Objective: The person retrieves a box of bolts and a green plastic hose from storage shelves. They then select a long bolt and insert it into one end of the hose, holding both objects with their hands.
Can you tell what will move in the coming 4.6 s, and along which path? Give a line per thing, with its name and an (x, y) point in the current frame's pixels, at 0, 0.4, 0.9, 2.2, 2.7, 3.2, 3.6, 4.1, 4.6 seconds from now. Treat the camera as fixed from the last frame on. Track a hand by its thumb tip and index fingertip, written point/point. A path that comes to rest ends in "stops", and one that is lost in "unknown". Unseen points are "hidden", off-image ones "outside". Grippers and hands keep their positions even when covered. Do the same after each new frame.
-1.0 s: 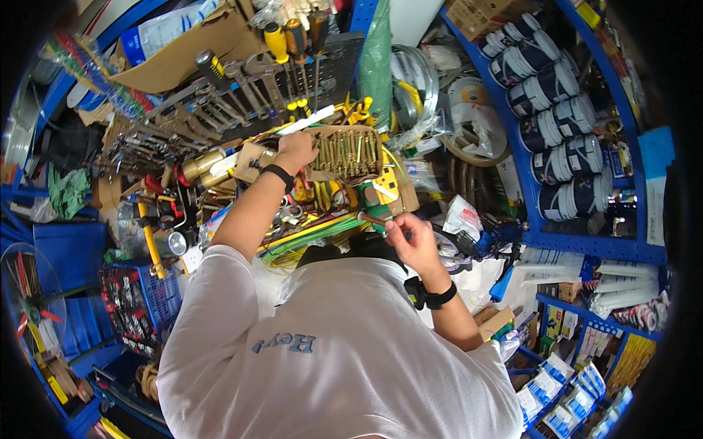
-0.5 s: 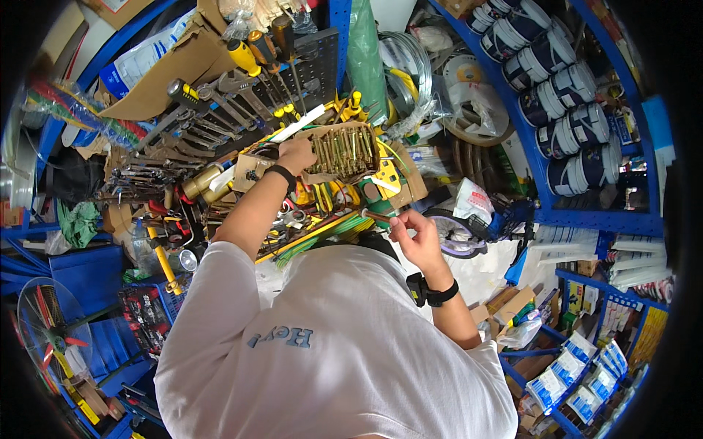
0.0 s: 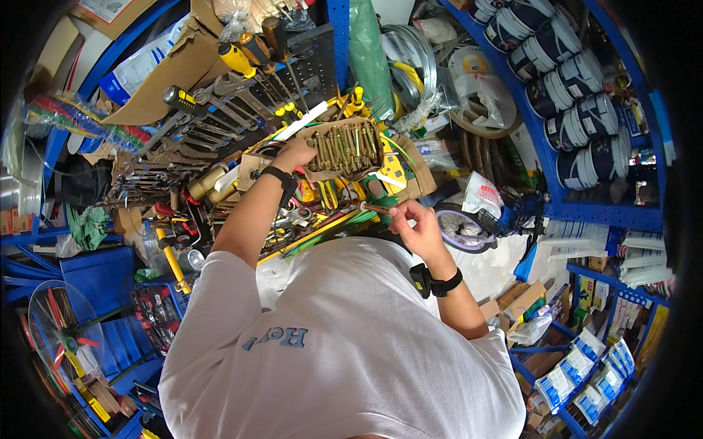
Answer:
brass-colored expansion bolt: (377, 209) (362, 191) (329, 193) (349, 186) (379, 213) (390, 211) (383, 212) (390, 197) (355, 157)
brass-colored expansion bolt: hidden (288, 164) (316, 188) (344, 189) hidden hidden hidden hidden hidden
left hand: (313, 151)/(301, 147) (290, 170)/(291, 181) (324, 196)/(326, 201) (352, 205)/(344, 204) (310, 159)/(302, 156) (307, 165)/(302, 168) (311, 165)/(303, 165) (314, 152)/(307, 157) (308, 148)/(309, 158)
right hand: (392, 210)/(397, 222) (374, 194)/(370, 204) (343, 188)/(341, 194) (348, 194)/(348, 197) (381, 205)/(383, 212) (391, 207)/(393, 213) (382, 208)/(387, 213) (394, 191)/(389, 199) (337, 165)/(331, 150)

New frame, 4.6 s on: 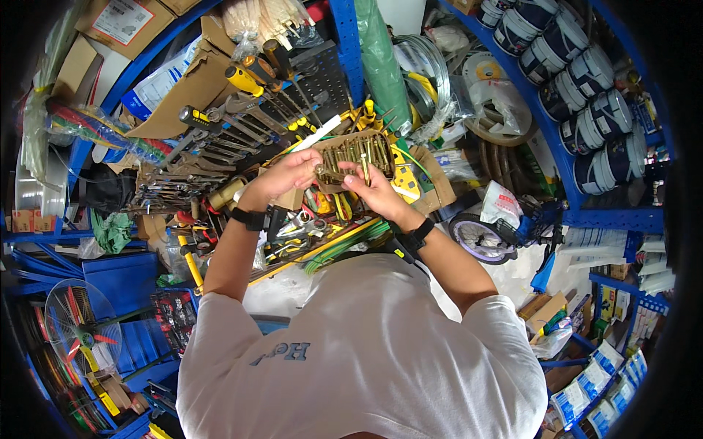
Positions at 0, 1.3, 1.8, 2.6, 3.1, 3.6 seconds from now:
brass-colored expansion bolt: (366, 169) (456, 223) (481, 229) (484, 238) (476, 237) (474, 247)
brass-colored expansion bolt: (321, 170) (409, 237) (429, 239) (437, 251) (427, 249) (428, 252)
left hand: (319, 162)/(320, 171) (379, 247)/(376, 233) (399, 253)/(397, 239) (408, 260)/(408, 247) (400, 262)/(399, 247) (400, 259)/(399, 246)
right hand: (348, 178)/(342, 163) (436, 240)/(454, 236) (457, 240)/(474, 238) (464, 251)/(475, 245) (457, 244)/(467, 241) (450, 257)/(463, 247)

